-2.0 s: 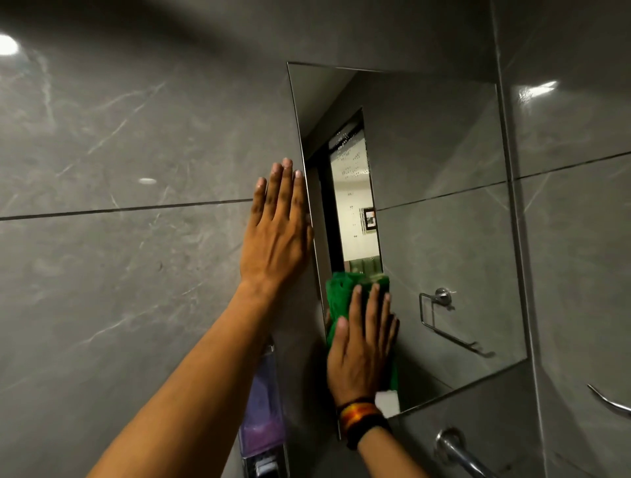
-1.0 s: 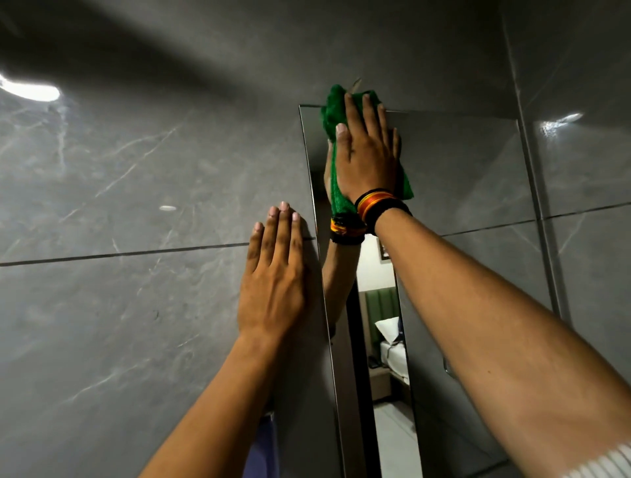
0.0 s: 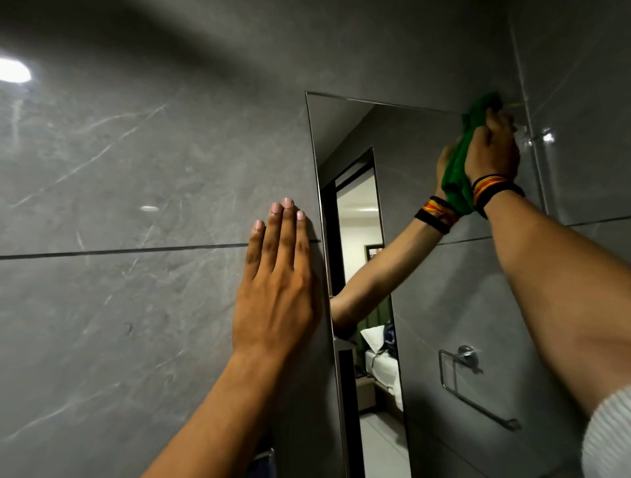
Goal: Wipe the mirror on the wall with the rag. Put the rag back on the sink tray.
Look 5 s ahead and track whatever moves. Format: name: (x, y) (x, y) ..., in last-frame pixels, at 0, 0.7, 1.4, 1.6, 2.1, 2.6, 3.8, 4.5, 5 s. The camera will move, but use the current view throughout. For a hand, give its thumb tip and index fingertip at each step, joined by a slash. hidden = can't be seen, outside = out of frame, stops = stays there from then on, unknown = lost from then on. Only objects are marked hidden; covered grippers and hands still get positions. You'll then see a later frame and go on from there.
green rag: (473, 154) (500, 150) (550, 372) (559, 416) (509, 455) (366, 470) (158, 191) outside hidden
left hand: (311, 262)/(293, 208) (310, 262)/(293, 211) (305, 260)/(292, 208) (305, 262)/(292, 208) (304, 261)/(293, 208) (306, 264)/(294, 209) outside outside unknown
right hand: (486, 130)/(490, 110) (496, 125)/(513, 112) (556, 351)/(577, 338) (562, 394)/(583, 381) (511, 440)/(533, 412) outside/(358, 456) (151, 169)/(176, 91) outside unknown

